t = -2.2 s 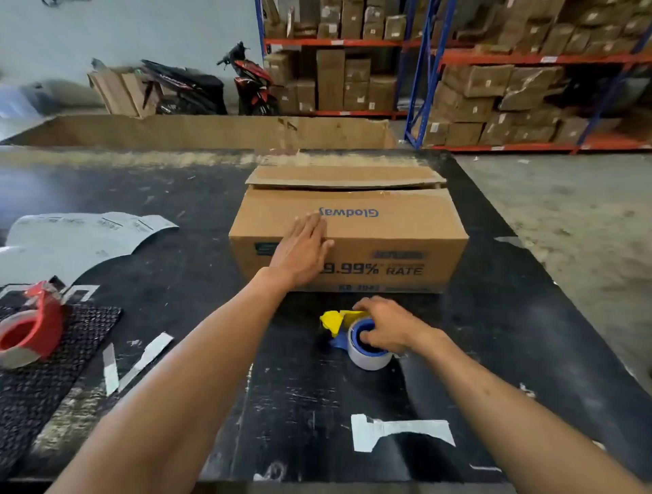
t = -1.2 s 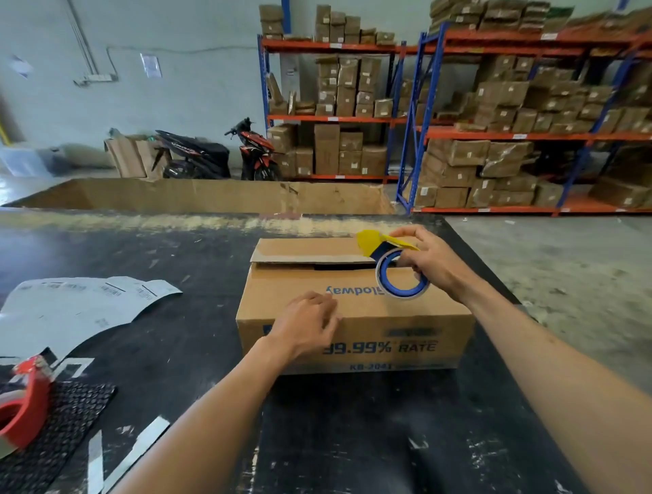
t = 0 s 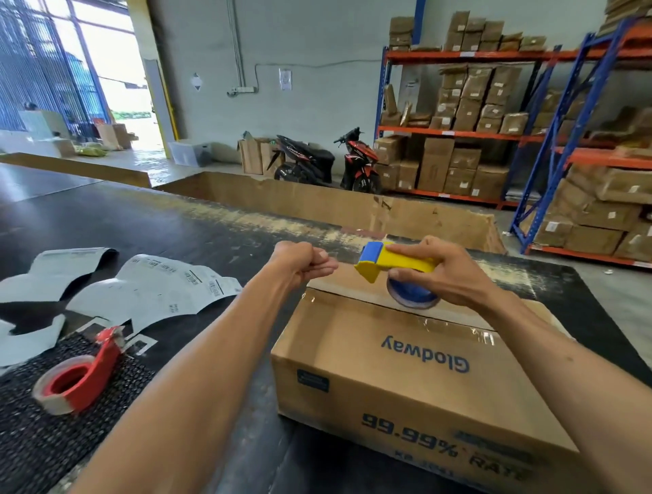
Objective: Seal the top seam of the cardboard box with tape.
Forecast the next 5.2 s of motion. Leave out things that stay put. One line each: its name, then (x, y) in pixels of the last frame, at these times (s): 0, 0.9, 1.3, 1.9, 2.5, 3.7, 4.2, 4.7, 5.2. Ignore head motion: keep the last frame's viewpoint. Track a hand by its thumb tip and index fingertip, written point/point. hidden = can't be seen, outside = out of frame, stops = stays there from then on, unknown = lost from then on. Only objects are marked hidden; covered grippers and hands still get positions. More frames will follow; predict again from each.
yellow and blue tape dispenser: (400, 273) (379, 298) (380, 298) (406, 302) (479, 324) (584, 351) (590, 352) outside outside
left hand: (319, 264)/(326, 260) (297, 291)/(299, 292) (325, 282)/(310, 275) (330, 287)/(312, 273) (363, 288)/(351, 261) (440, 340)/(428, 308) (551, 393)/(500, 322) (553, 395)/(504, 325) (636, 420)/(568, 332)
right hand: (394, 272)/(389, 243) (362, 296)/(357, 275) (363, 294)/(357, 274) (393, 300)/(383, 279) (467, 320)/(450, 299) (574, 348)/(550, 321) (573, 344)/(552, 321) outside/(632, 348) (650, 382)/(625, 352)

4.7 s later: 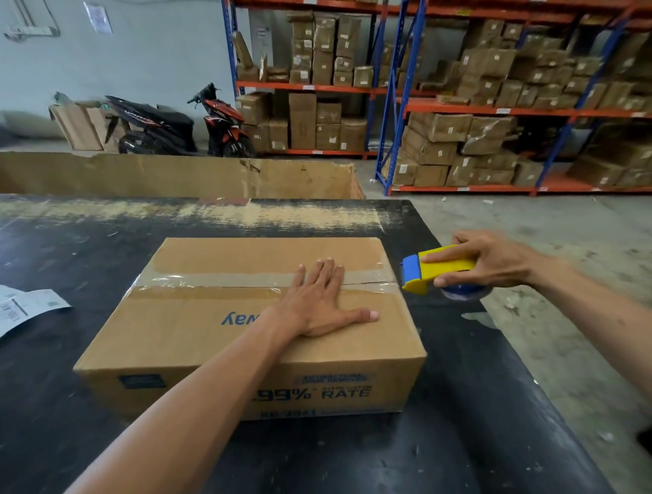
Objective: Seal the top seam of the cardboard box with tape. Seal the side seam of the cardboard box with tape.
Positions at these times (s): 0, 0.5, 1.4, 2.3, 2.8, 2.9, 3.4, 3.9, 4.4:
brown Glodway cardboard box: (260, 328) (260, 328) (260, 328) (221, 336) (229, 342) (241, 335) (255, 323) stops
yellow and blue tape dispenser: (444, 273) (443, 279) (443, 286) (385, 288) (326, 359) (327, 376) (288, 436) (214, 450) (168, 465)
left hand: (373, 313)/(341, 263) (426, 312)/(387, 256) (405, 269)/(375, 254) (292, 359)/(312, 312) (257, 388)/(277, 339) (253, 388)/(279, 342) (256, 379)/(278, 328) (122, 359)/(183, 390) (110, 420)/(141, 397)
right hand: (442, 279)/(424, 256) (435, 279)/(421, 260) (436, 303)/(421, 279) (379, 293)/(369, 253) (314, 357)/(314, 305) (314, 377)/(316, 321) (270, 442)/(288, 368) outside/(212, 401) outside/(166, 414)

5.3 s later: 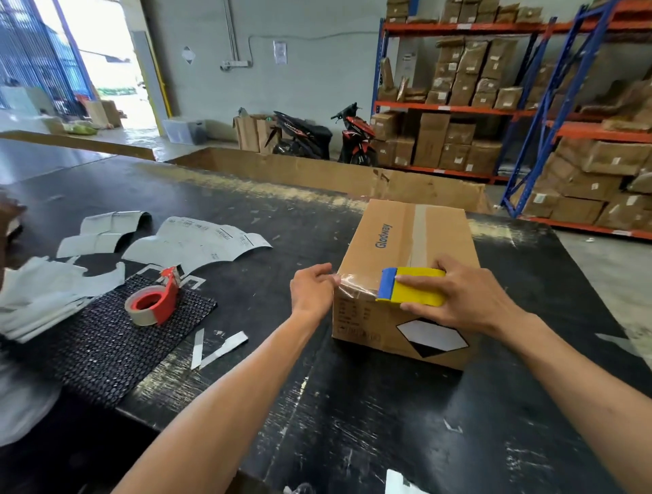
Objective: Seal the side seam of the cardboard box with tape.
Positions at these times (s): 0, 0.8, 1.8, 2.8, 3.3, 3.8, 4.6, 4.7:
yellow and blue tape dispenser: (413, 288) (406, 289) (451, 295) (486, 298) (512, 303) (556, 315) (573, 326) (575, 321)
left hand: (340, 277)/(332, 267) (300, 273)/(295, 264) (362, 290)/(362, 269) (416, 297)/(417, 268) (452, 302)/(449, 270) (459, 305)/(464, 277) (508, 311)/(497, 275) (496, 305)/(486, 276)
right hand: (407, 306)/(397, 278) (393, 306)/(389, 278) (442, 311)/(431, 287) (487, 317)/(468, 289) (522, 327)/(498, 286) (561, 338)/(539, 302) (574, 344)/(567, 329) (574, 341)/(565, 325)

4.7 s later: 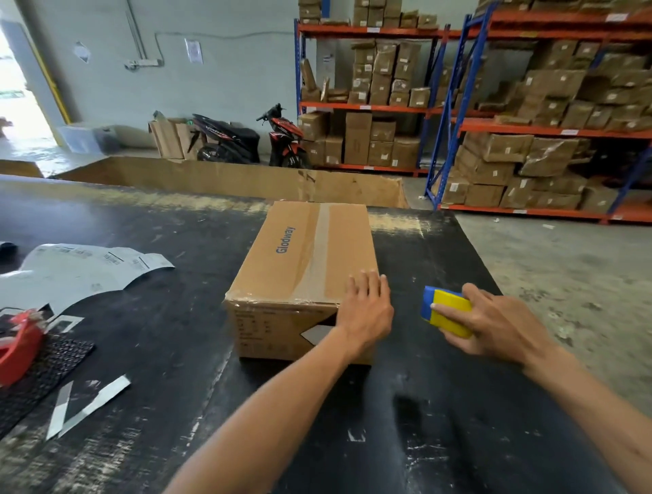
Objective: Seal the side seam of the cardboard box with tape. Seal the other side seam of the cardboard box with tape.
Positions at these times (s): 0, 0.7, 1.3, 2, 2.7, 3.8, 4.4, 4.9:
brown Glodway cardboard box: (308, 279) (291, 287) (312, 304) (311, 294) (309, 290) (353, 293) stops
yellow and blue tape dispenser: (448, 311) (424, 270) (420, 280) (460, 287) (451, 285) (417, 296) (378, 305) (366, 290)
left hand: (388, 303)/(379, 274) (314, 308)/(313, 266) (295, 319)/(310, 295) (357, 326)/(364, 284) (395, 321)/(382, 282) (365, 304)/(365, 275) (332, 280)/(344, 275) (320, 285)/(333, 283)
right hand: (448, 331)/(443, 316) (410, 295)/(411, 265) (408, 293)/(414, 265) (449, 288)/(455, 263) (443, 273)/(449, 254) (410, 293)/(412, 264) (373, 331)/(372, 285) (360, 316)/(357, 270)

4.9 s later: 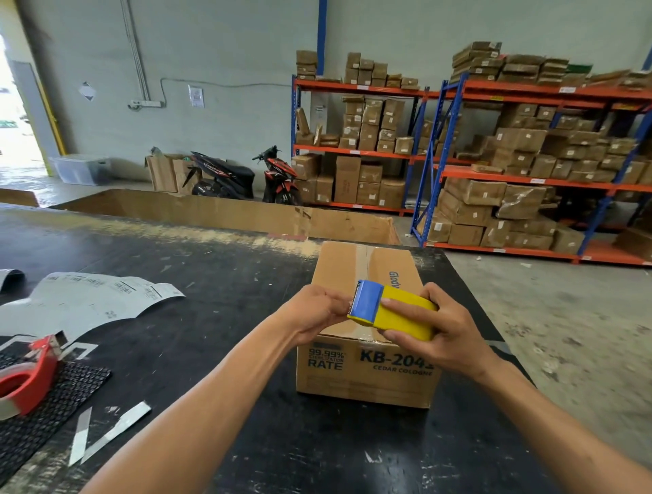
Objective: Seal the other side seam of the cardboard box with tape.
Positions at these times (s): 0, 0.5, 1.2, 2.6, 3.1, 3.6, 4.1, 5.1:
yellow and blue tape dispenser: (393, 312) (405, 327) (373, 333) (429, 343) (428, 343) (460, 347) (458, 343) (463, 353)
left hand: (347, 309)/(359, 308) (306, 316)/(306, 319) (289, 317)/(285, 309) (338, 344)/(344, 317) (387, 347)/(389, 314) (385, 346)/(387, 318) (417, 348)/(415, 316) (422, 350)/(418, 320)
right hand: (389, 334)/(385, 295) (403, 347)/(390, 311) (370, 352)/(357, 321) (428, 364)/(411, 334) (426, 362)/(411, 338) (463, 370)/(442, 336) (472, 369)/(444, 331) (474, 375)/(450, 348)

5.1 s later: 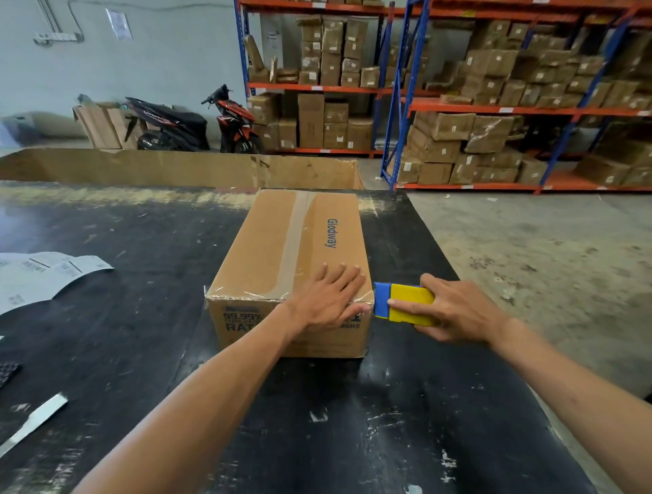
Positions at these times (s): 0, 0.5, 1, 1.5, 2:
brown Glodway cardboard box: (295, 272) (295, 272) (295, 272) (318, 285) (318, 279)
yellow and blue tape dispenser: (405, 305) (402, 337) (413, 332) (395, 311) (341, 374)
left hand: (364, 305)/(362, 272) (377, 307)/(368, 285) (371, 286)/(346, 260) (291, 303)/(293, 269) (295, 292)/(300, 265)
right hand: (416, 327)/(392, 300) (412, 359)/(391, 345) (425, 368)/(401, 342) (399, 331)/(376, 302) (341, 366)/(336, 339)

